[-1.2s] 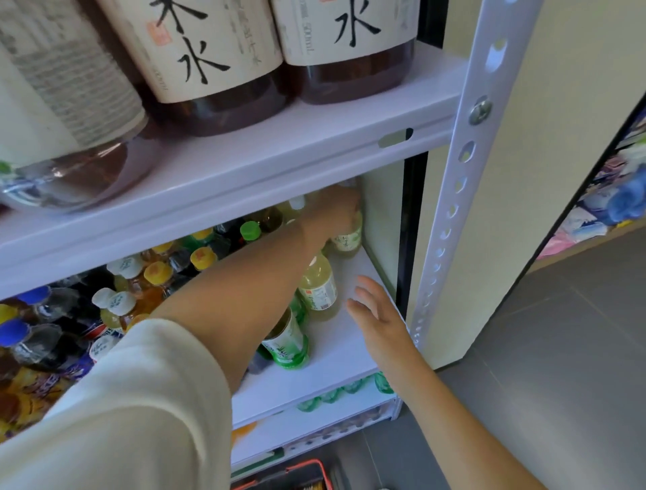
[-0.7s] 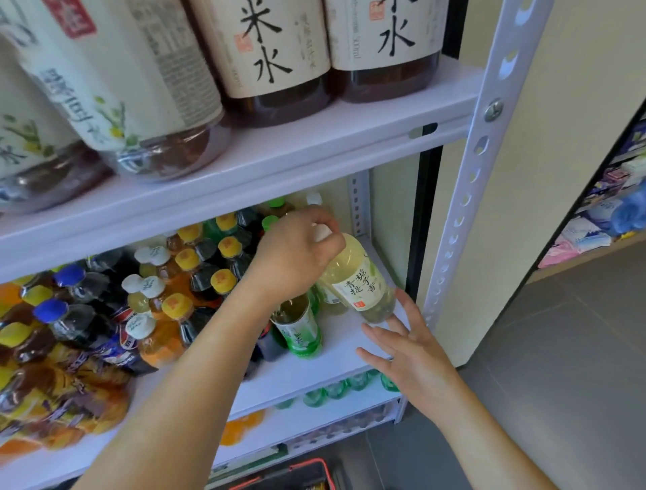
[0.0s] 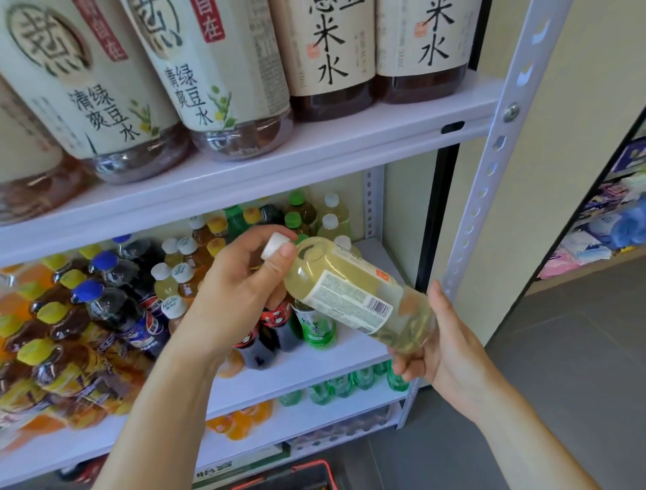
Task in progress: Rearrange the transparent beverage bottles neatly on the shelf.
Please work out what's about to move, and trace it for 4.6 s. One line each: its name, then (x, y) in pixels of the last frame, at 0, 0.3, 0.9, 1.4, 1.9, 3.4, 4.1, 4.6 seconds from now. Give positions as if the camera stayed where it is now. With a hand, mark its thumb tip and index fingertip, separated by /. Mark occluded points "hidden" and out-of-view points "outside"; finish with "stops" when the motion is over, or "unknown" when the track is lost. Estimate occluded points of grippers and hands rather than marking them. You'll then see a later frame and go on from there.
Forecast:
pale yellow drink bottle with white cap: (355, 293) (336, 294) (325, 320) (323, 322) (334, 329) (364, 335) (375, 322) (374, 310)
left hand: (288, 241)/(296, 241) (257, 238)/(275, 270) (271, 266)/(293, 274) (298, 279)/(279, 246) (324, 270)/(299, 248) (331, 245)/(351, 244) (331, 257)/(347, 274) (359, 239)/(373, 235)
right hand: (428, 288)/(377, 311) (417, 308)/(377, 305) (373, 387)/(358, 311) (382, 308)/(323, 327) (338, 380)/(354, 320) (368, 365)/(362, 332) (385, 350)/(413, 311) (351, 344)/(370, 289)

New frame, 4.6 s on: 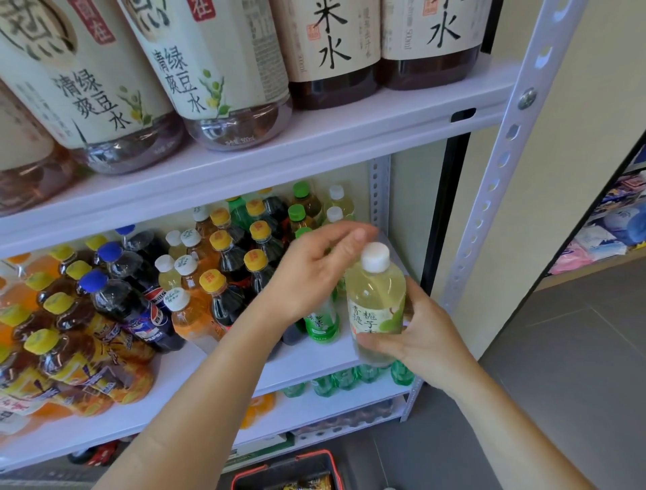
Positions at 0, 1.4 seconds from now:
pale yellow drink bottle with white cap: (376, 306) (353, 296)
left hand: (362, 233)/(377, 229) (327, 303)/(331, 250)
right hand: (353, 340)/(373, 284) (367, 243)/(367, 243)

